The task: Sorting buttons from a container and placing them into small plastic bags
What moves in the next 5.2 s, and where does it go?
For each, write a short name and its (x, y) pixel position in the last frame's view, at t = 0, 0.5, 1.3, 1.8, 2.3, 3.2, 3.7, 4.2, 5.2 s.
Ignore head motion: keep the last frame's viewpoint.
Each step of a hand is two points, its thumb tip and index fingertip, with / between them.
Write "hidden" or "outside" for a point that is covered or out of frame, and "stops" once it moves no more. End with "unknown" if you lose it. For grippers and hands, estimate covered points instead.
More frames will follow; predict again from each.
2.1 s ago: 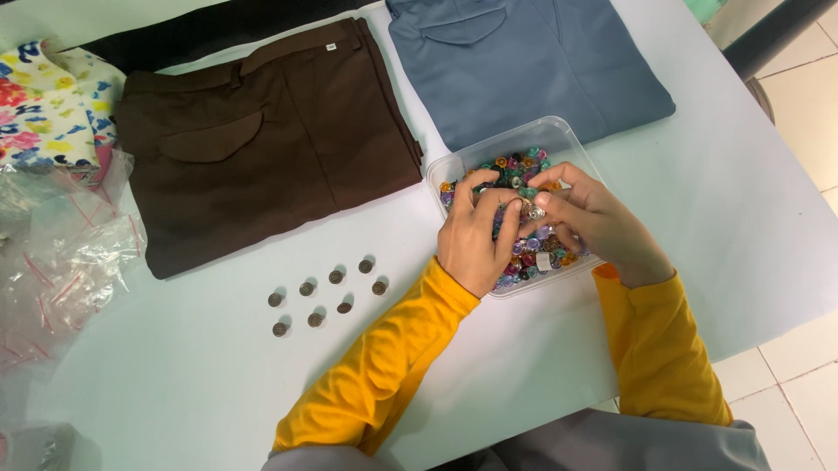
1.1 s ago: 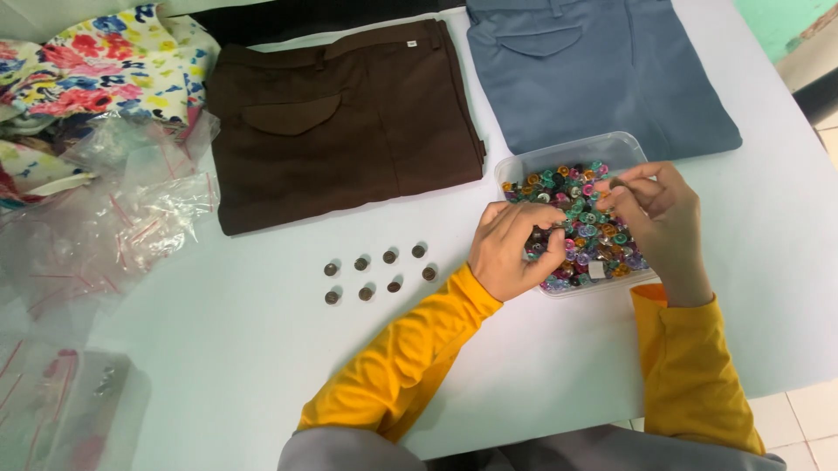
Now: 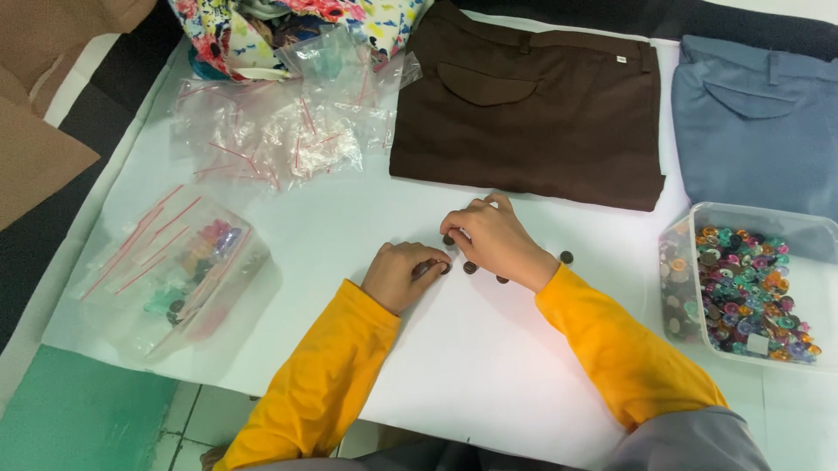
small clear zip bag: hidden hidden hidden (419, 208) (465, 170) (471, 232) (456, 223) (410, 187) (457, 249)
left hand: (444, 266)/(447, 262) (405, 239)/(407, 229) (339, 206)/(332, 172) (389, 225)/(395, 215) (461, 196)/(462, 185) (499, 262)/(477, 197) (482, 246)/(466, 193) (436, 200)/(403, 160) (440, 220)/(492, 230)
right hand: (454, 234)/(451, 236) (413, 222)/(410, 217) (338, 211)/(338, 177) (413, 216)/(408, 173) (502, 195)/(495, 201) (506, 241)/(488, 225) (500, 210)/(489, 198) (436, 278)/(427, 269) (496, 220)/(487, 199)

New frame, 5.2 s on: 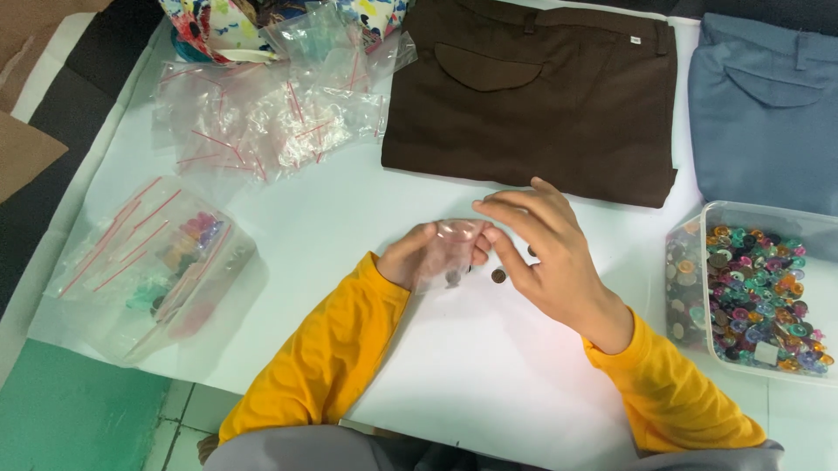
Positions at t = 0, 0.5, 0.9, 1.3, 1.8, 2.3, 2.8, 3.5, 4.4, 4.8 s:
small clear zip bag: (449, 254) (393, 200) (414, 220) (447, 257) (446, 264) (418, 221) (426, 215) (507, 265) (469, 203) (484, 214)
dark brown button: (518, 278) (518, 278) (518, 278) (518, 278) hidden hidden hidden hidden (525, 280) (522, 259)
left hand: (430, 223)/(487, 234) (354, 164)/(416, 158) (392, 177)/(450, 188) (433, 220)/(486, 242) (436, 229)/(483, 252) (386, 182)/(447, 183) (396, 177)/(447, 180) (503, 230)/(546, 253) (442, 165)/(492, 175) (462, 177)/(511, 192)
right hand: (489, 228)/(479, 205) (472, 270)/(459, 265) (478, 249)/(467, 246) (492, 230)/(488, 213) (473, 247)/(456, 238) (497, 255)/(490, 224) (495, 279)/(490, 286) (542, 245)/(533, 242) (530, 280)/(519, 260) (518, 268)/(518, 263)

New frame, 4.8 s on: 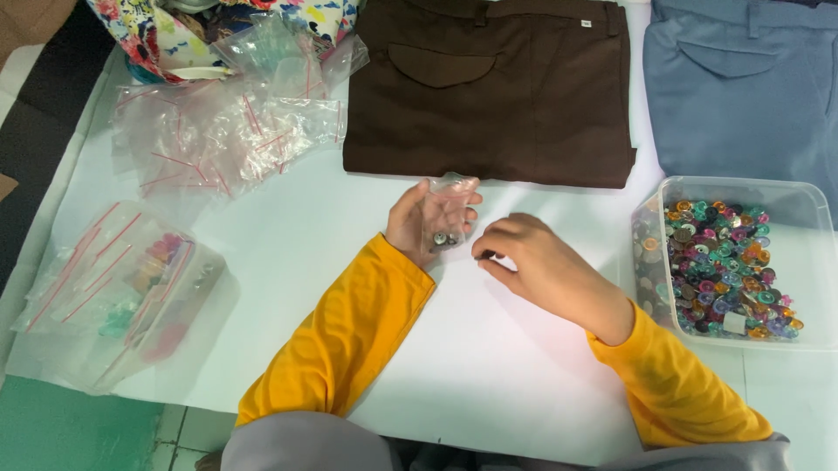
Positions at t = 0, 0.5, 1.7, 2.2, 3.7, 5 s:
small clear zip bag: (448, 212) (471, 253) (457, 220) (474, 255) (483, 194) (473, 193)
dark brown button: (531, 245) (531, 245) (518, 241) (503, 230) hidden hidden
dark brown button: (486, 254) (492, 231) hidden hidden hidden hidden
dark brown button: hidden hidden (513, 247) (494, 234) hidden hidden
left hand: (421, 177)/(473, 188) (469, 234)/(506, 240) (431, 186)/(486, 195) (471, 233)/(510, 239) (475, 201)/(479, 201) (474, 199)/(476, 198)
right hand: (481, 263)/(480, 259) (500, 239)/(486, 219) (518, 250)/(517, 248) (494, 239)/(494, 228) (496, 204)/(491, 203) (487, 210)/(484, 208)

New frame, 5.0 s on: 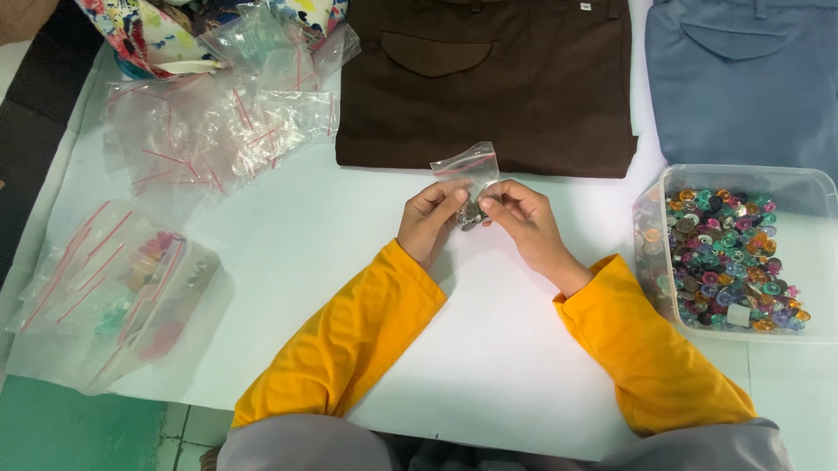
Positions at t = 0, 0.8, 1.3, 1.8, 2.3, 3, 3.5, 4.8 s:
small clear zip bag: (469, 184) (468, 184) (489, 172) (490, 173) (476, 167) (475, 179) (483, 170) (476, 234)
left hand: (469, 190)/(472, 189) (473, 198)/(469, 194) (495, 219)/(486, 201) (497, 214)/(487, 207) (475, 202)/(472, 198) (464, 198)/(461, 205) (461, 188)/(463, 193) (462, 197)/(465, 194)
right hand: (483, 202)/(480, 199) (497, 200)/(489, 188) (498, 192)/(493, 192) (500, 189)/(492, 192) (485, 209)/(483, 186) (476, 220)/(476, 202) (489, 197)/(483, 194) (476, 230)/(474, 219)

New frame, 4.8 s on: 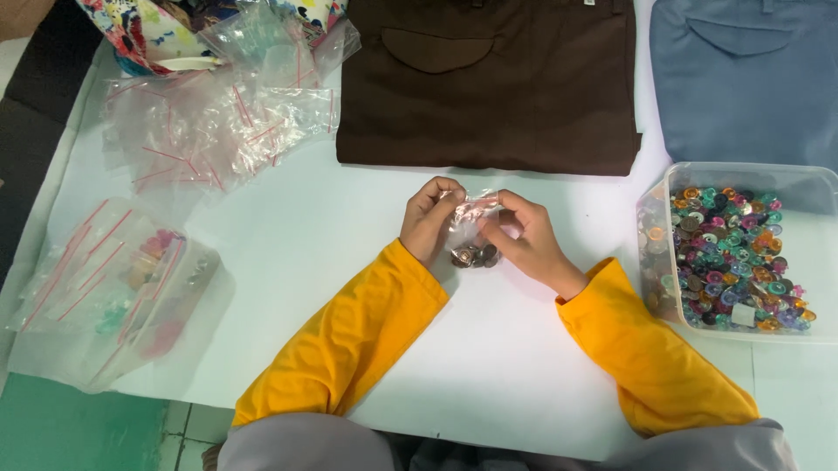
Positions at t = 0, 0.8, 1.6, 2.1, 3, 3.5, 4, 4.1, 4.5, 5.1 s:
left hand: (461, 193)/(464, 190) (463, 189)/(458, 194) (480, 201)/(480, 202) (478, 198)/(475, 195) (466, 188)/(463, 192) (483, 203)/(485, 196) (476, 195)/(476, 206) (476, 194)/(475, 207) (468, 188)/(469, 204) (452, 195)/(454, 215)
right hand: (476, 226)/(474, 215) (503, 189)/(502, 201) (484, 202)/(485, 203) (486, 203)/(486, 200) (506, 186)/(501, 187) (491, 200)/(492, 195) (501, 196)/(491, 196) (503, 195)/(491, 196) (507, 192)/(498, 197) (490, 199)/(490, 210)

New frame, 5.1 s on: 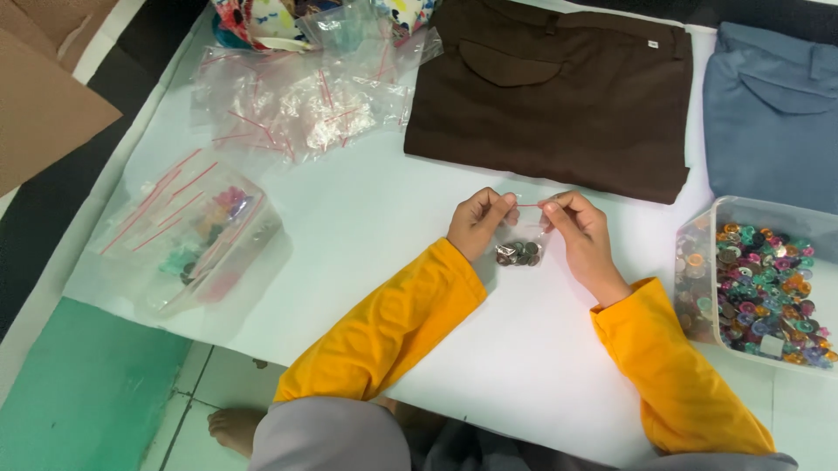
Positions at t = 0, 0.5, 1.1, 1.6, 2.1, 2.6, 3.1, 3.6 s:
small clear zip bag: (521, 232) (444, 240) (175, 188) (185, 207) (182, 208) (187, 209) stops
left hand: (514, 196)/(511, 215) (437, 251)/(421, 220) (124, 223)/(103, 200) (170, 223)/(157, 213) (139, 226)/(122, 226) (153, 230)/(138, 225) (154, 218)/(136, 223) (157, 230)/(118, 220)
right hand: (548, 205)/(546, 216) (452, 247)/(449, 241) (182, 189)/(169, 184) (195, 197)/(179, 191) (194, 199)/(183, 196) (201, 189)/(193, 188) (188, 190)/(179, 186) (193, 195)/(169, 173)

